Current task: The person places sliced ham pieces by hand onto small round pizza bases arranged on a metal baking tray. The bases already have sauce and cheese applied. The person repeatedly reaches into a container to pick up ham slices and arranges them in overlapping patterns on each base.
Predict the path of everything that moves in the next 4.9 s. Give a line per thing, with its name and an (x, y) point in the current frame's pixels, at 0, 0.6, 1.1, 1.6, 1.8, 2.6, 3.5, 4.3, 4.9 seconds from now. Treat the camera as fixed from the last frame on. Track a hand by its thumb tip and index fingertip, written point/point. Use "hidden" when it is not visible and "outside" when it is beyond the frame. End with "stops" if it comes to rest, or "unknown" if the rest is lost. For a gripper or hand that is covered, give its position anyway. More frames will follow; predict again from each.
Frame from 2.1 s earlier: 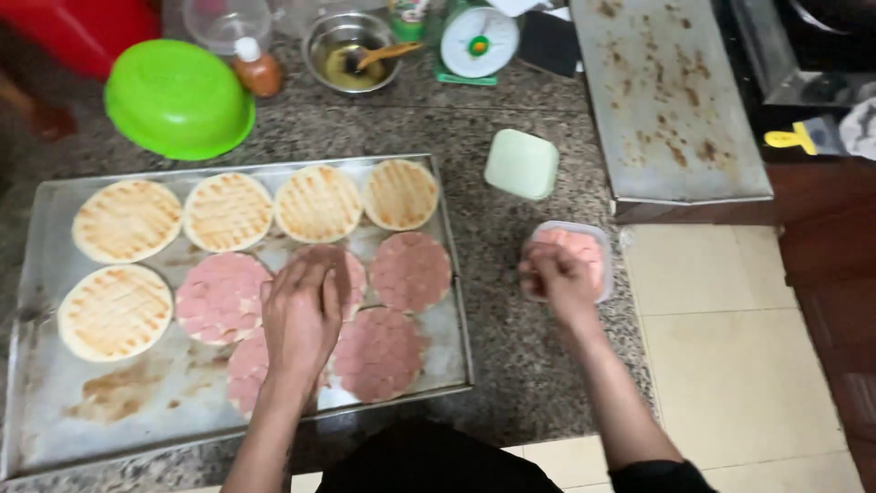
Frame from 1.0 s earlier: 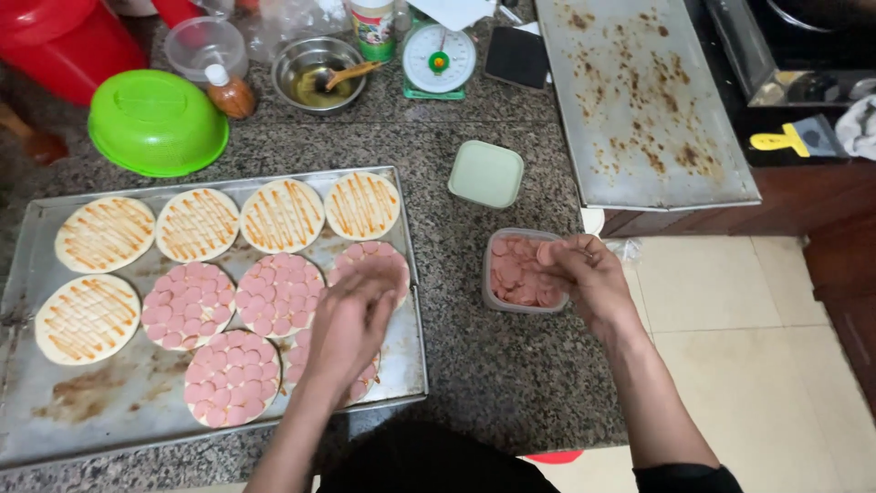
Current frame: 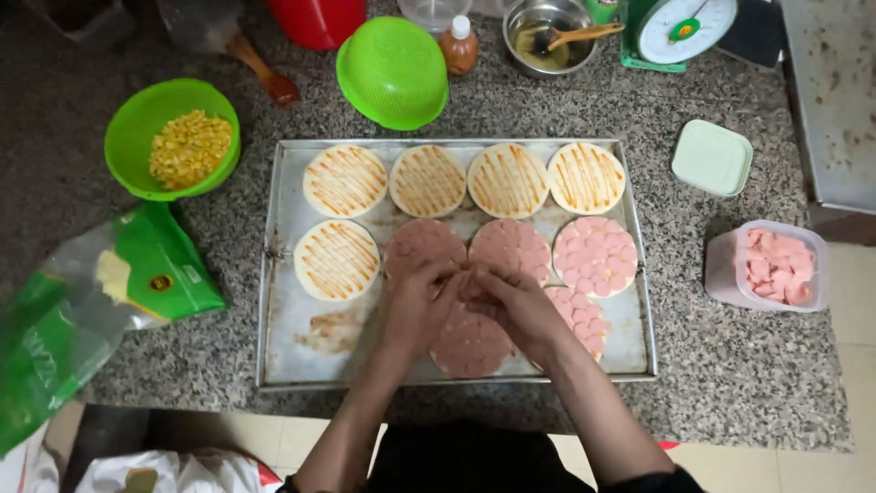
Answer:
first handful of ham slices: (465, 283) (490, 289) (505, 291) (479, 284) (450, 287) (379, 257) (379, 248) (368, 261) (370, 255)
left hand: (461, 267)/(463, 271) (414, 270)/(412, 268) (435, 272)/(427, 280) (439, 267)/(429, 269) (445, 279)/(444, 268) (299, 236)/(296, 240) (336, 230)/(328, 240) (349, 251)/(350, 251) (331, 244)/(330, 250)
right hand: (474, 269)/(462, 271) (489, 283)/(483, 288) (500, 278)/(495, 284) (486, 285)/(483, 290) (445, 284)/(443, 287) (379, 237)/(375, 252) (382, 245)/(384, 251) (360, 260)/(362, 254) (373, 247)/(372, 249)

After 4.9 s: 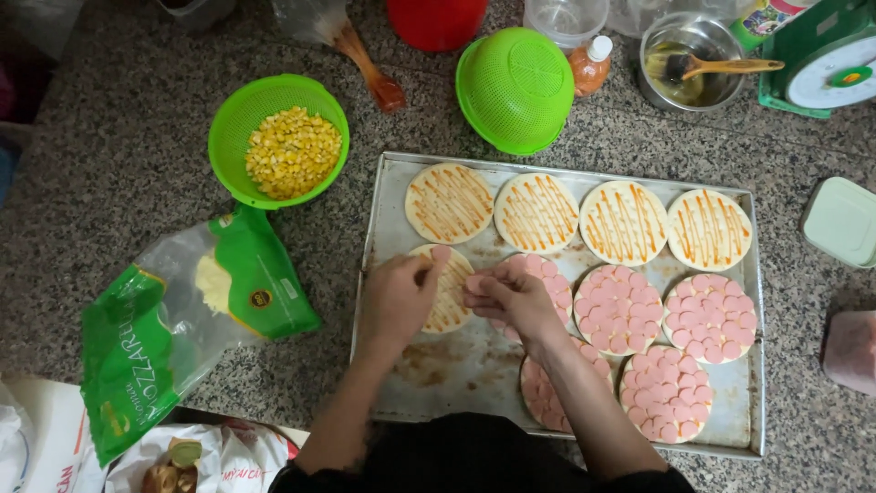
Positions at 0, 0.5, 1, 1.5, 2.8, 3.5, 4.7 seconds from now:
first handful of ham slices: (474, 286) (478, 283) (472, 287) (481, 289) (467, 303) (464, 313) (467, 312)
left hand: (438, 272)/(434, 276) (437, 272)/(429, 284) (466, 276)/(459, 275) (414, 277)/(414, 282) (461, 301)/(455, 300) (442, 299)/(433, 303) (462, 315)/(463, 308)
right hand: (480, 280)/(473, 279) (485, 278)/(480, 277) (480, 278)/(473, 281) (490, 281)/(481, 283) (472, 298)/(463, 295) (469, 306)/(457, 302) (468, 303)/(465, 306)

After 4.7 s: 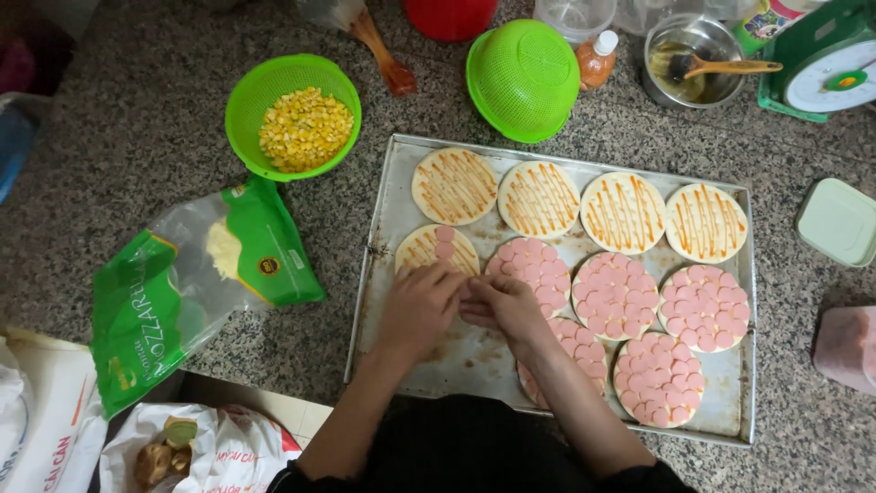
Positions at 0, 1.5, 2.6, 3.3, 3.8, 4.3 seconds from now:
left hand: (463, 291)/(464, 285) (436, 290)/(429, 291) (421, 230)/(415, 234) (415, 223)/(406, 225) (515, 258)/(520, 252) (654, 318)/(651, 307)
right hand: (469, 281)/(466, 286) (487, 267)/(478, 278) (486, 256)/(469, 259) (490, 252)/(474, 253) (663, 311)/(652, 301) outside

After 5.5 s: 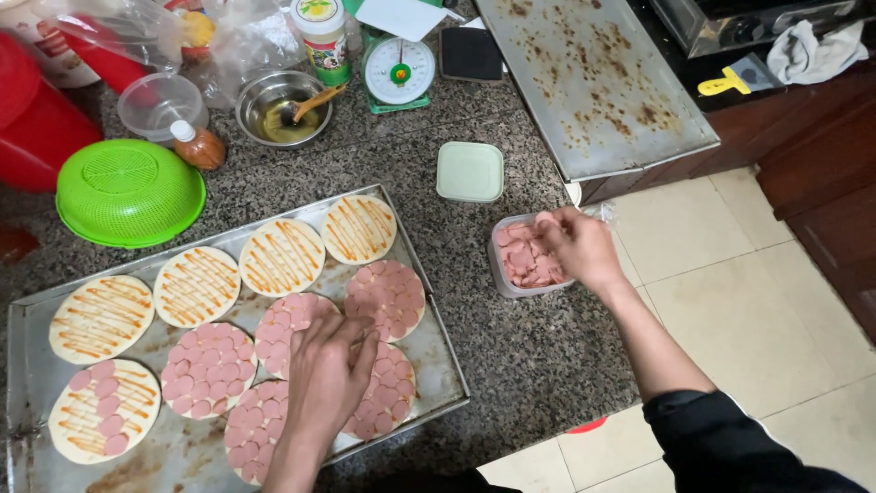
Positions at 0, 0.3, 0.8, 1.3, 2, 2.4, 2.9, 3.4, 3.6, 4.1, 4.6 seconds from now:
second handful of ham slices: (547, 225) (567, 238) (546, 237) (522, 239) (220, 380) (143, 411) (158, 400) (147, 393) (157, 385) (150, 386) (144, 387)
left hand: (373, 338)/(374, 327) (382, 334)/(381, 321) (369, 338)/(369, 325) (370, 333)/(371, 322) (162, 395)/(158, 375) (96, 417)/(91, 407) (58, 418)/(70, 415) (53, 410)/(66, 413) (60, 400)/(68, 406) (91, 394)/(90, 400) (79, 393)/(70, 406)
right hand: (540, 223)/(539, 229) (572, 223)/(562, 222) (537, 235)/(532, 236) (526, 234)/(519, 235) (222, 352)/(198, 363) (140, 376)/(122, 395) (145, 371)/(138, 392) (130, 382)/(138, 386) (142, 368)/(151, 370) (136, 379)/(148, 369) (129, 376)/(141, 373)

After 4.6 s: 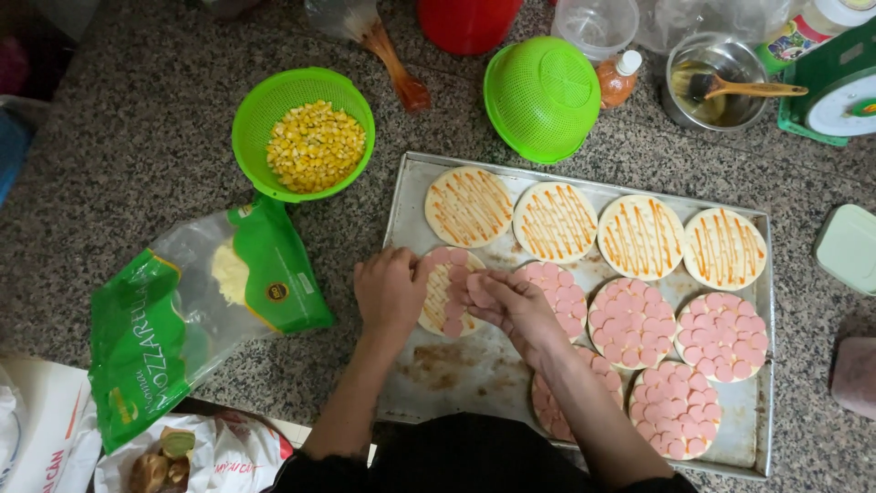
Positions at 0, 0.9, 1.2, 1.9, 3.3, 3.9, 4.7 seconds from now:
second handful of ham slices: (480, 290) (466, 297) (469, 300) (467, 302) (467, 304) (459, 316) (470, 322)
left hand: (428, 264)/(414, 270) (425, 276)/(418, 281) (417, 280)/(406, 289) (463, 288)/(458, 287) (418, 296)/(408, 307) (441, 310)/(435, 312) (422, 305)/(412, 317)
right hand: (482, 277)/(473, 272) (464, 288)/(461, 283) (466, 289)/(462, 283) (465, 291)/(458, 286) (469, 294)/(461, 289) (459, 303)/(452, 299) (472, 313)/(468, 304)

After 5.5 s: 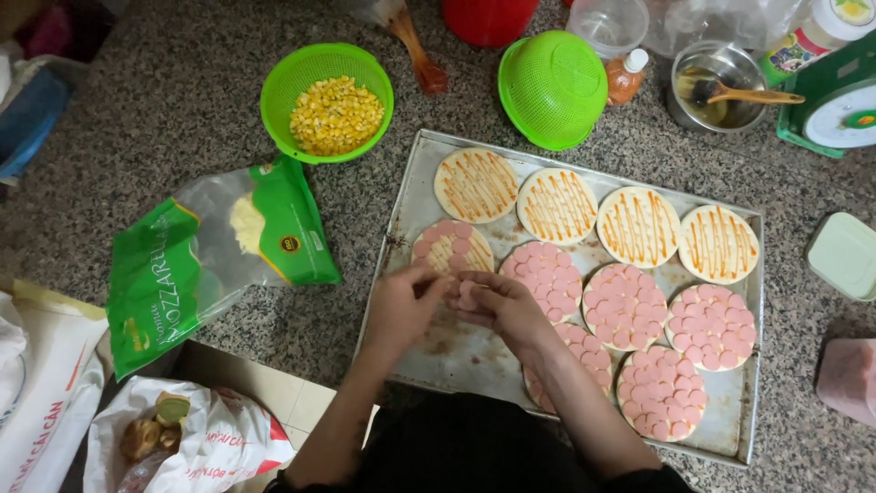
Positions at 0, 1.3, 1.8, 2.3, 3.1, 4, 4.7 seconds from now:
second handful of ham slices: (467, 294) (482, 288) (482, 290) (477, 285) (483, 286) (482, 280) (491, 271)
left hand: (450, 279)/(442, 282) (439, 282)/(430, 288) (480, 290)/(475, 279) (465, 266)/(459, 266) (469, 276)/(473, 270) (471, 260)/(465, 258) (448, 240)/(442, 241)
right hand: (469, 288)/(458, 277) (485, 285)/(474, 272) (484, 274)/(470, 263) (478, 273)/(471, 273) (481, 268)/(474, 278) (482, 263)/(477, 273) (498, 258)/(499, 274)

